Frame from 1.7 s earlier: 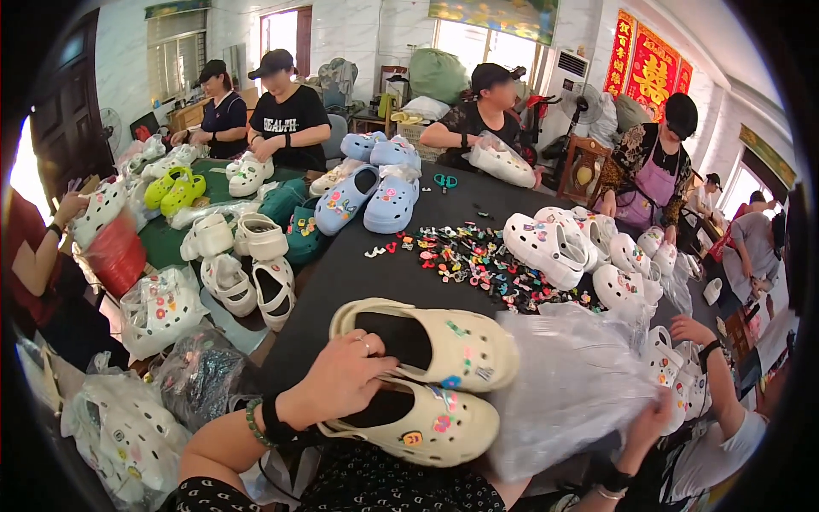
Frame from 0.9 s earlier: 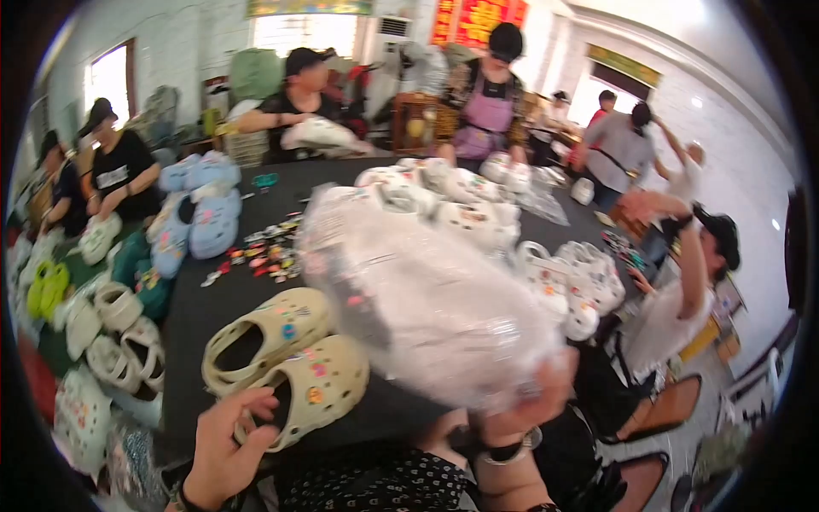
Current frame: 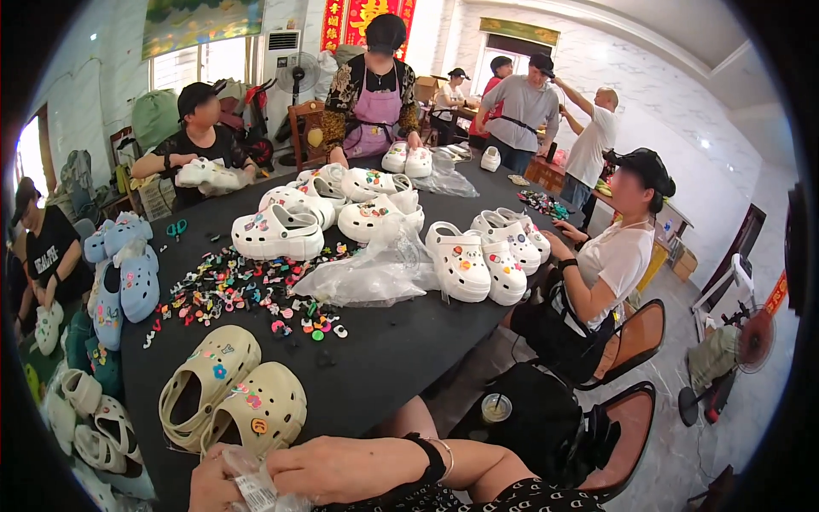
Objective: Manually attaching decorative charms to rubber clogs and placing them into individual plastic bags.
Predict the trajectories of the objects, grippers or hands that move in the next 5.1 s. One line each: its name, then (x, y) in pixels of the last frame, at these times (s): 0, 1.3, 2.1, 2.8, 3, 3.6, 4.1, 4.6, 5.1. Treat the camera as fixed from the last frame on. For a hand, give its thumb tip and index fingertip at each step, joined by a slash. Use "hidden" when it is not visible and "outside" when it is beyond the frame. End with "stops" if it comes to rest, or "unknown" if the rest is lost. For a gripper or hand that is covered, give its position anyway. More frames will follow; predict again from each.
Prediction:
clear plastic bag with label: (253, 484) (234, 479) (179, 409) (176, 378) (184, 381) (176, 382) stops
left hand: (262, 491)/(262, 473) (226, 483)/(211, 449) (161, 416)/(164, 393) (198, 387)/(194, 377) (202, 399)/(200, 376) (196, 406)/(182, 382) (250, 422)/(260, 416) (262, 426)/(263, 414) (263, 423)/(262, 410)
right hand: (323, 503)/(287, 489) (272, 481)/(265, 471) (297, 454)/(273, 427) (291, 447)/(276, 425) (298, 453)/(276, 426) (323, 424)/(307, 405) (333, 361)/(333, 346) (339, 366)/(342, 347) (334, 362)/(343, 349)

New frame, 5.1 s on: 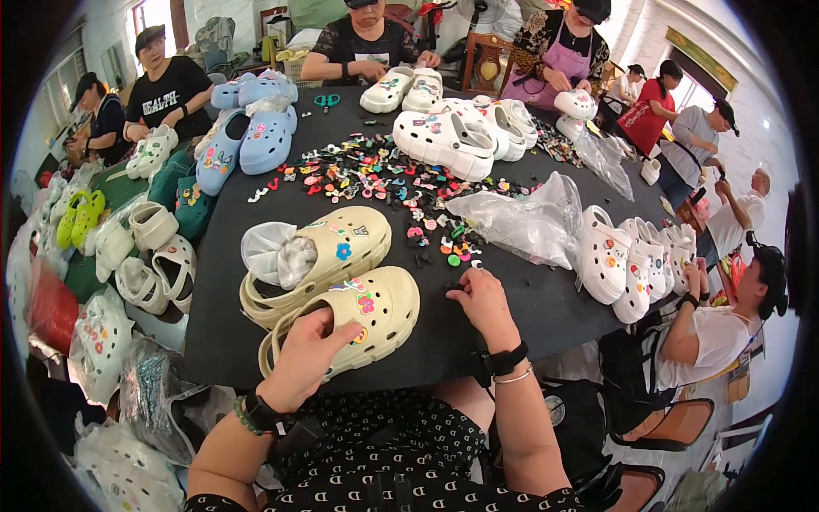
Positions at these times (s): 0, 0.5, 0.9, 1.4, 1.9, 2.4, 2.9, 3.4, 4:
left hand: (358, 329)/(361, 313) (360, 332)/(362, 306) (359, 333)/(361, 308) (353, 334)/(354, 302) (348, 338)/(354, 317) (346, 322)/(354, 302) (341, 317)/(349, 299) stops
right hand: (451, 293)/(466, 284) (461, 288)/(467, 285) (423, 308)/(419, 298) (370, 329)/(371, 318) (369, 325)/(353, 269) (366, 313)/(354, 268) stops

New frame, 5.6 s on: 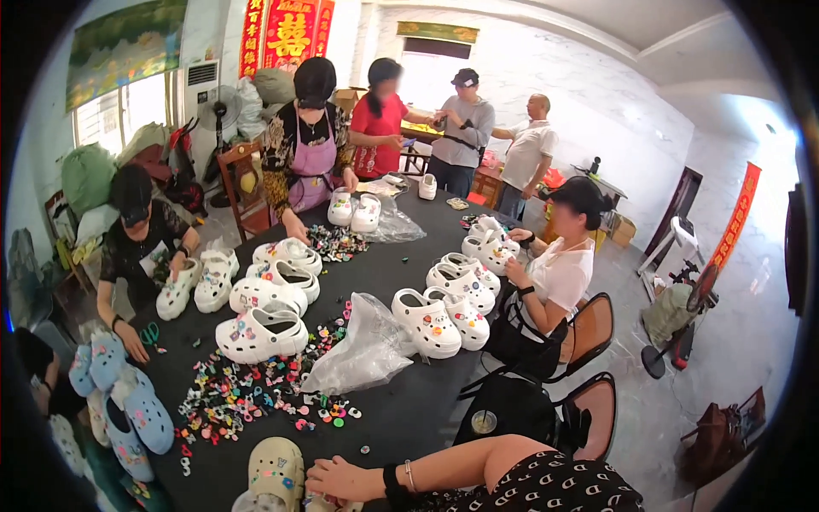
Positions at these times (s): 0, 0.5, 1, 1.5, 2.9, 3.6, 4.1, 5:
left hand: outside (303, 506)/(298, 499) (319, 487)/(314, 473) (345, 511)/(329, 494) (258, 509)/(263, 507) (278, 484)/(282, 497) stops
right hand: (331, 496)/(312, 487) (335, 491)/(310, 483) (330, 491)/(302, 479) (347, 499)/(312, 482) (332, 426)/(324, 410) (331, 416)/(324, 406) (325, 409)/(323, 403) (318, 410)/(314, 401)

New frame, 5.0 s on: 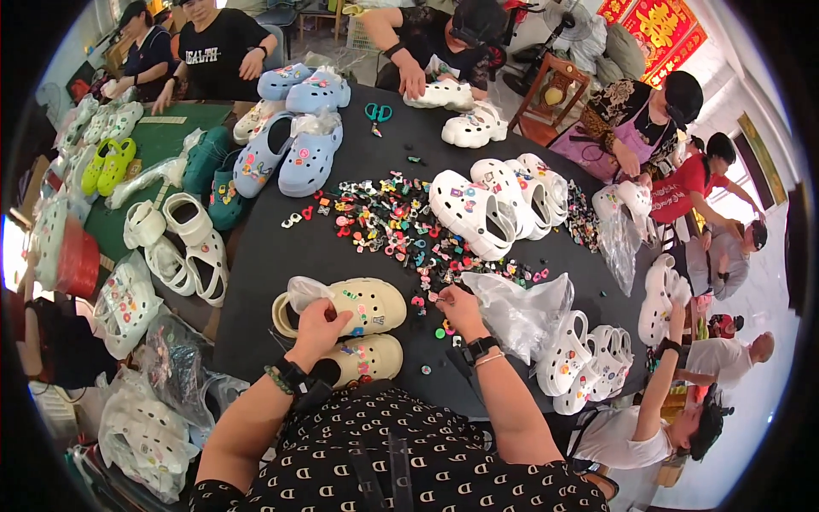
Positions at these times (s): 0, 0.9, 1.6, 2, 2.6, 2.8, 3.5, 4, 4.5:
beige clog with blue flower charm: (352, 308) (346, 308) (349, 309) (351, 308) (359, 307) (352, 307) (264, 273) (152, 223) (180, 217)
beige clog with pink and orange charms: (361, 360) (361, 360) (361, 360) (361, 360) (361, 360) (361, 360) (297, 330) (114, 228) (150, 213)
clear plastic bag with label: (308, 293) (308, 294) (311, 296) (312, 293) (319, 290) (320, 292) (238, 280) (133, 188) hidden
left hand: (350, 316)/(335, 318) (352, 317)/(334, 322) (351, 320)/(337, 322) (352, 316)/(338, 320) (361, 315)/(347, 317) (352, 341)/(351, 317) (270, 314)/(269, 293) (152, 233)/(144, 226) (198, 213)/(185, 198)
right hand: (437, 304)/(443, 296) (377, 311)/(379, 304) (376, 313)/(374, 276) (381, 312)/(375, 279) (392, 301)/(394, 274) (412, 306)/(414, 292) (445, 353)/(445, 348) (431, 372)/(432, 366) (546, 360)/(559, 350)

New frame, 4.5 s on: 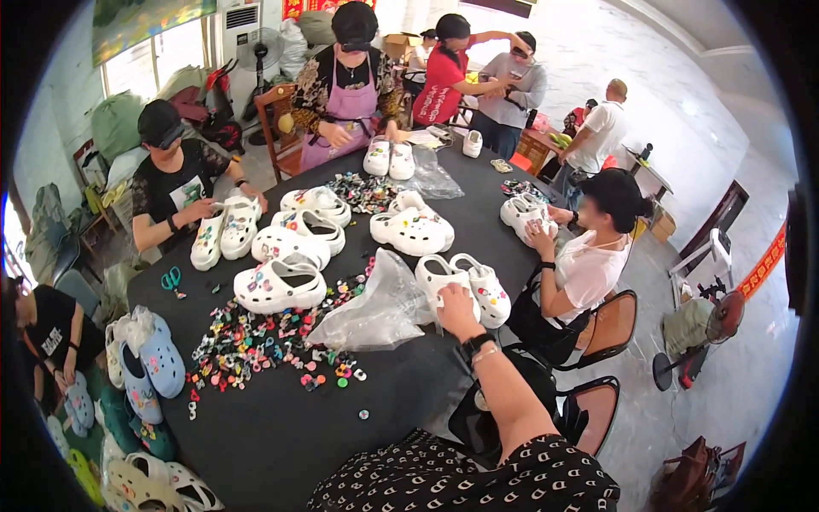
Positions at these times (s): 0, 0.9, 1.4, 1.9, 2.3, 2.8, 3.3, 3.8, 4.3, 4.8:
clear plastic bag: (374, 311) (374, 311) (358, 374) (288, 377) (267, 395) (290, 395) (255, 448) (296, 490) (243, 428) (151, 481)
white clog with pink star charm: (486, 291) (476, 284) (402, 290) (235, 414) (232, 451) (241, 442) stops
white clog with round charms: (444, 287) (444, 293) (356, 334) (238, 471) (268, 484) (266, 479) (251, 491) stops
left hand: (152, 463)/(136, 461) (240, 492)/(235, 486) (270, 439)/(267, 427) (236, 499)/(215, 494) (268, 501)/(245, 496) (252, 477)/(230, 465) (246, 443)/(231, 422) (299, 475)/(290, 446) (238, 461)/(251, 446) (181, 504)/(162, 496)
right hand: (441, 311)/(440, 294) (460, 307)/(461, 285) (389, 342)/(385, 333) (255, 465)/(253, 458) (258, 457)/(221, 455) (297, 393)/(282, 385) (308, 481)/(287, 469) (314, 470)/(265, 475) (264, 414)/(256, 408) (290, 431)/(275, 423)

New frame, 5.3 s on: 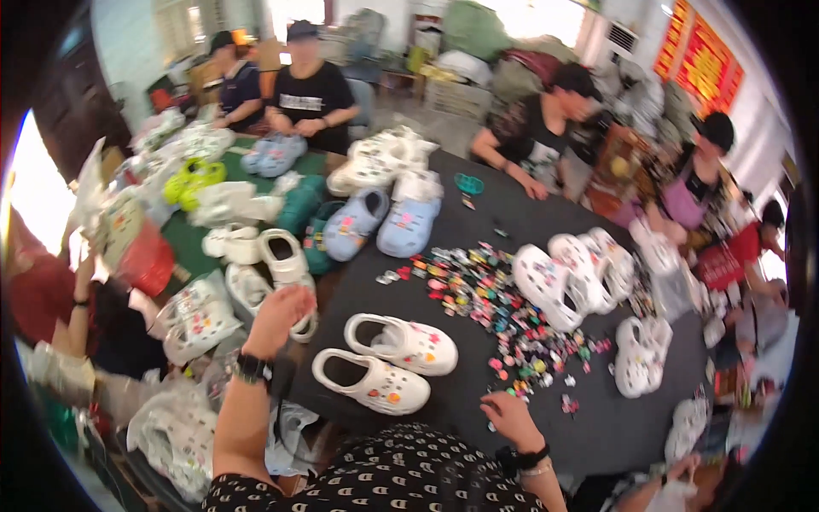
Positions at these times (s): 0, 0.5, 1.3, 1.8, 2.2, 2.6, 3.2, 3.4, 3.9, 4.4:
white clog with pink star charm: (404, 344) (404, 343) (400, 343) (424, 353) (421, 351) (422, 352) (412, 351) stops
small round gray charm: (491, 426) (489, 426) (481, 424) (455, 375) hidden hidden hidden hidden hidden hidden
left hand: (298, 293)/(307, 292) (382, 343)/(376, 331) (402, 340)/(391, 336) (428, 353)/(421, 345) (431, 353)/(421, 345) (428, 354)/(422, 351) (416, 353)/(417, 350) (416, 354)/(416, 352) (418, 348)/(408, 345) (419, 356)/(410, 349)
right hand: (484, 409)/(486, 400) (492, 425)/(503, 416) (480, 424)/(488, 420) (456, 377)/(460, 372) (442, 364)/(444, 359) (441, 361)/(444, 355) (426, 357)/(433, 330) (426, 359)/(432, 327) (427, 359)/(439, 339) (419, 356)/(431, 340)

